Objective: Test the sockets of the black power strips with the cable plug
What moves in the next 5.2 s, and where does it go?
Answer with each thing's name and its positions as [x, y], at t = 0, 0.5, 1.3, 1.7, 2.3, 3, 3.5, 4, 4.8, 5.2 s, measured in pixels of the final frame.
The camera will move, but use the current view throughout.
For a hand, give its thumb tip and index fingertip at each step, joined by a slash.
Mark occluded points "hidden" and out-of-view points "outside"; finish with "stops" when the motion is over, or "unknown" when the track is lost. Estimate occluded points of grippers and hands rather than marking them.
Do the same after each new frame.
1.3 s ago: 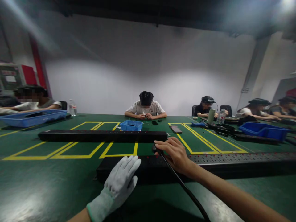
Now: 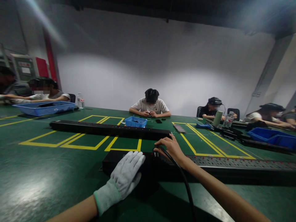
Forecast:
black cable with plug: [157, 150] [158, 155] [156, 159] stops
left hand: [136, 171]/[144, 158] [136, 171]/[144, 158] [135, 171]/[145, 158] [135, 169]/[144, 157] [135, 168]/[141, 154] [135, 168]/[143, 156] [135, 169]/[143, 155] [136, 168]/[141, 154] [139, 167]/[139, 152] [146, 170]/[143, 151]
right hand: [154, 149]/[156, 145] [157, 155]/[154, 149] [162, 171]/[154, 154] stops

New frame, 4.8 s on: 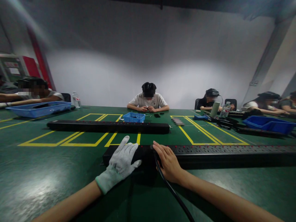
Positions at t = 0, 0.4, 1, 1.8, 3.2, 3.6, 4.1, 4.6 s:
black cable with plug: [154, 150] [153, 150] [154, 150] [155, 149] [154, 145] [150, 139] [144, 143] [144, 144]
left hand: [138, 159]/[138, 145] [146, 161]/[142, 144] [146, 160]/[143, 146] [143, 159]/[141, 144] [129, 157]/[135, 143] stops
right hand: [161, 160]/[153, 145] [160, 160]/[153, 146] [160, 161]/[153, 146] [154, 150]/[153, 147] [155, 143]/[155, 138] [154, 138]/[153, 135] [143, 144]/[144, 140] [144, 145]/[145, 142]

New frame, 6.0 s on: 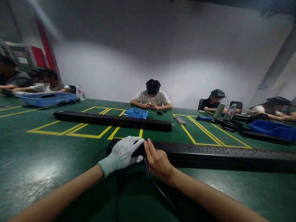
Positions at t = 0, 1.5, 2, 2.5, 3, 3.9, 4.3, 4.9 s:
black cable with plug: [145, 148] [147, 146] [147, 146] [147, 146] [147, 145] [146, 146] [146, 146] [148, 141]
left hand: [140, 156]/[142, 140] [141, 155]/[146, 142] [141, 155]/[145, 142] [141, 155]/[145, 142] [141, 155]/[145, 142] [140, 155]/[144, 142] [140, 152]/[136, 138] [126, 140]/[130, 139]
right hand: [150, 158]/[145, 143] [148, 160]/[146, 141] [148, 160]/[146, 141] [148, 159]/[146, 141] [148, 160]/[146, 141] [147, 159]/[146, 141] [148, 151]/[145, 144] [149, 143]/[148, 140]

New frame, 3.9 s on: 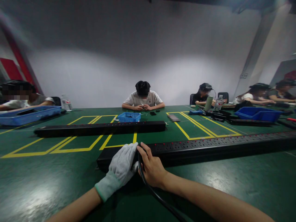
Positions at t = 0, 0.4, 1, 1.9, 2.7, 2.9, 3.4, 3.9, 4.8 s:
black cable with plug: [139, 150] [139, 151] [140, 145] [138, 149] [139, 148] [130, 149] [110, 150] [118, 148] [119, 152]
left hand: [134, 161]/[136, 147] [134, 157]/[128, 144] [118, 148]/[122, 146] [115, 148]/[121, 145] [115, 148]/[121, 145] stops
right hand: [141, 164]/[138, 146] [141, 155]/[137, 148] [141, 147]/[140, 144] [131, 199]/[136, 195] [128, 218]/[139, 207] [127, 169]/[141, 179] [132, 138]/[146, 156] [121, 137]/[129, 151] [106, 194]/[108, 187]

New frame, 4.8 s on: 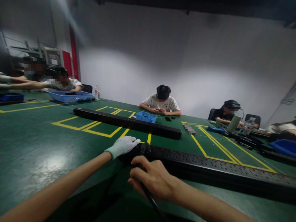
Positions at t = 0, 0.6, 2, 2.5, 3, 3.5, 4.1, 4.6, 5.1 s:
black cable with plug: [145, 149] [153, 138] [148, 148] stops
right hand: [132, 182]/[132, 177] [153, 135]/[156, 139] [135, 171]/[145, 169] [155, 158]/[149, 145] [154, 162]/[147, 145] [151, 163]/[148, 146] stops

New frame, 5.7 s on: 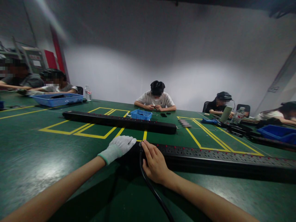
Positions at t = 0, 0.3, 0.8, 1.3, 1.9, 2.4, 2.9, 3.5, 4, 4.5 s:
black cable with plug: [141, 146] [141, 145] [141, 145] [141, 145] [141, 146] [142, 138] [173, 188] [267, 154] [258, 157] [207, 145]
long black power strip: [208, 162] [208, 162] [208, 162] [208, 162] [208, 162] [208, 162] [208, 162] [213, 162] [213, 163] [174, 153]
left hand: [132, 142]/[132, 143] [131, 142]/[131, 142] [132, 142]/[132, 142] [131, 143]/[132, 142] [130, 143]/[132, 142] [129, 143]/[129, 144] [126, 143]/[132, 141] [181, 160]/[175, 144] [211, 169]/[192, 150] [147, 150]/[143, 139]
right hand: [146, 160]/[141, 143] [146, 160]/[141, 143] [146, 160]/[141, 143] [146, 160]/[141, 143] [141, 160]/[137, 149] [134, 141]/[140, 145] [194, 219]/[196, 218] [280, 157]/[271, 154] [266, 157]/[257, 154] [212, 145]/[209, 143]

